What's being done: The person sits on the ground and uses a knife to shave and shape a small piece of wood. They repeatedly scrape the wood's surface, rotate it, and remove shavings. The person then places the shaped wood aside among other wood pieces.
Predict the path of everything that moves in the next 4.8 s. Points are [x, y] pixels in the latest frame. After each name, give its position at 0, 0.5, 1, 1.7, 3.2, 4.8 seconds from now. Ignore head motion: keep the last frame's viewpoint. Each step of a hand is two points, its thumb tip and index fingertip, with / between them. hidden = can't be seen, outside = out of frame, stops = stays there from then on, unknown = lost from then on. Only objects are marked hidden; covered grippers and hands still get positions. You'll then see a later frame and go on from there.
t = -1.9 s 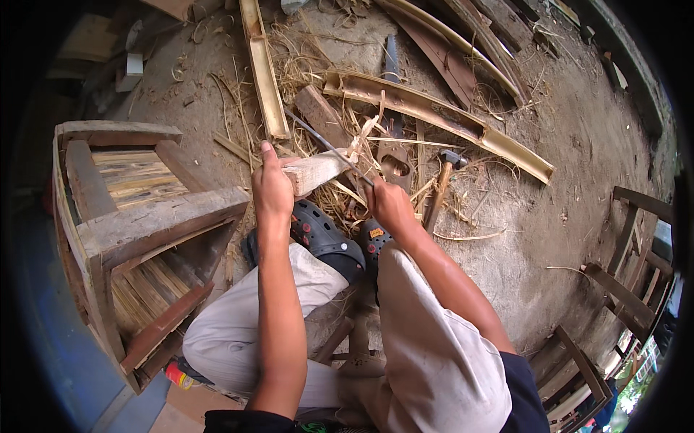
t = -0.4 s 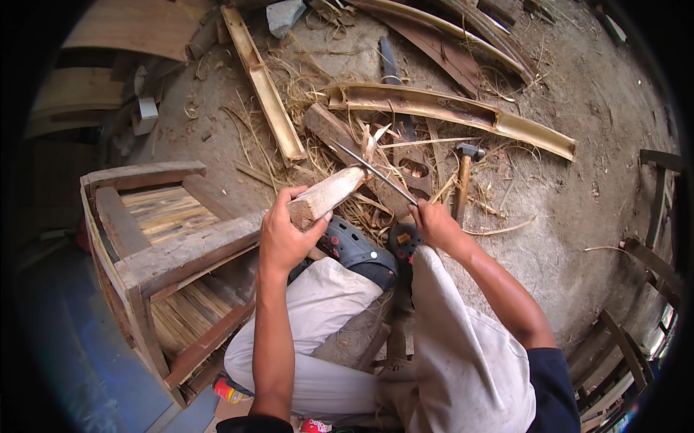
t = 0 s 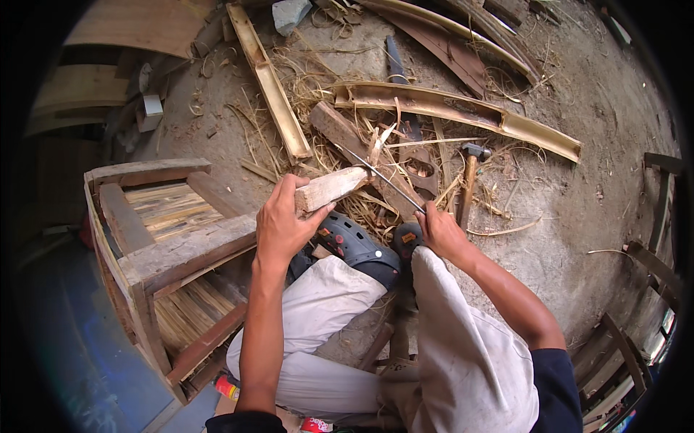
long machete knife: [382, 179] [355, 110] [373, 103] [389, 181] [384, 152] [364, 177]
left hand: [329, 207]/[304, 183] [332, 198]/[297, 190] [335, 203]/[303, 198] [339, 199]/[305, 191] [331, 198]/[301, 195] [332, 209]/[303, 208]
right hand: [417, 214]/[428, 220] [412, 205]/[418, 212] [409, 205]/[411, 208] [408, 203]/[414, 216] [407, 216]/[411, 218] [407, 225]/[414, 225]

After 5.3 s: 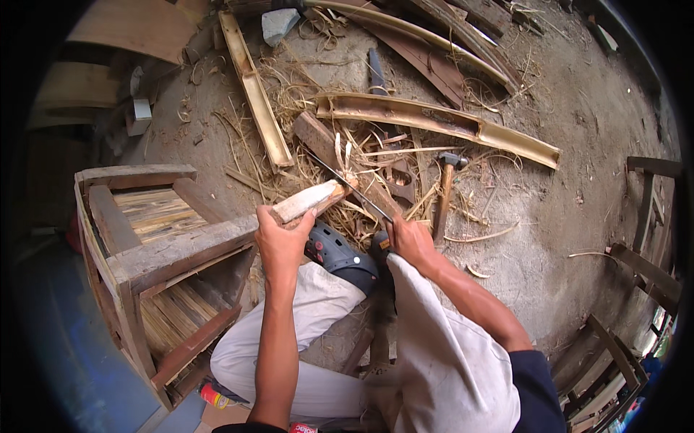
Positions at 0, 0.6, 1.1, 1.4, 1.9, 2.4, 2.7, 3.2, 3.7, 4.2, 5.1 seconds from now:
small shaved wood piece: [310, 201] [307, 218] [316, 211] [333, 197] [328, 199] [343, 207] [343, 207] [343, 207] [343, 207] [343, 207] hidden
long machete knife: [349, 186] [352, 196] [454, 184] [455, 186] [453, 183] [432, 163] [416, 148] [413, 131] [403, 117] stops
left hand: [311, 212]/[281, 210] [298, 235]/[278, 235] [293, 227]/[288, 223] [305, 222]/[313, 216] [282, 222]/[291, 205] [209, 302]/[227, 291] [171, 337]/[195, 324] [347, 134]/[356, 142] [348, 105]/[355, 112] [198, 131]/[237, 139] unknown
right hand: [388, 231]/[395, 226] [381, 234]/[389, 252] [444, 215]/[437, 230] [447, 217]/[440, 221] [444, 194]/[439, 194] [435, 175]/[428, 179] [424, 169]/[413, 176] [443, 169]/[441, 176] [437, 170]/[443, 155] [486, 182]/[481, 183] unknown

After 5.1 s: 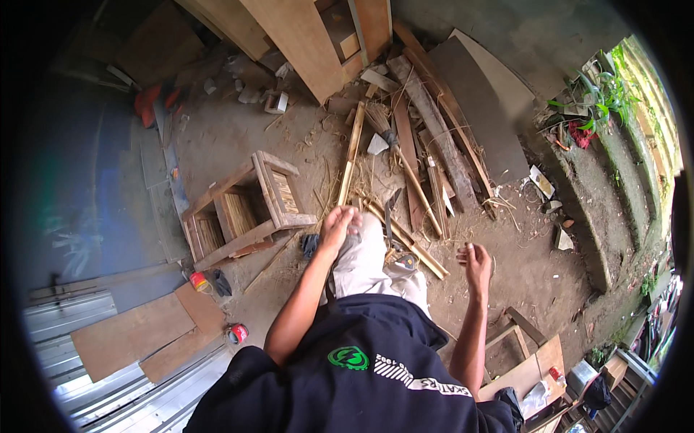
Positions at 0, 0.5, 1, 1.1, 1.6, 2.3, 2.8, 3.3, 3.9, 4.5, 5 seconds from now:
short rough brown plank: [421, 74] [421, 74] [421, 74] [421, 74] [421, 74] [426, 73] [437, 88] [413, 108] [400, 135] [401, 130] [402, 123]
long wide weathered gray board: [436, 128] [436, 128] [436, 128] [436, 128] [436, 128] [436, 128] [436, 128] [436, 128] [432, 117] [417, 120] [417, 117]
left hand: [351, 209]/[355, 210] [359, 149]/[364, 153] [387, 132]/[391, 134] [395, 141]/[399, 143] [395, 136]/[400, 141] [399, 141]/[404, 146] [397, 140]/[401, 146] [392, 139]/[394, 151] [397, 140]/[392, 153] [398, 138]/[393, 151] [402, 140]/[395, 149]
right hand: [469, 244]/[464, 245] [445, 208]/[441, 213] [426, 141]/[430, 144] [432, 130]/[439, 128] [435, 97]/[445, 93] [437, 101]/[447, 93] [439, 95]/[444, 94] [409, 141]/[411, 145] [432, 134]/[446, 130] [420, 147]/[425, 142] [411, 140]/[412, 145]

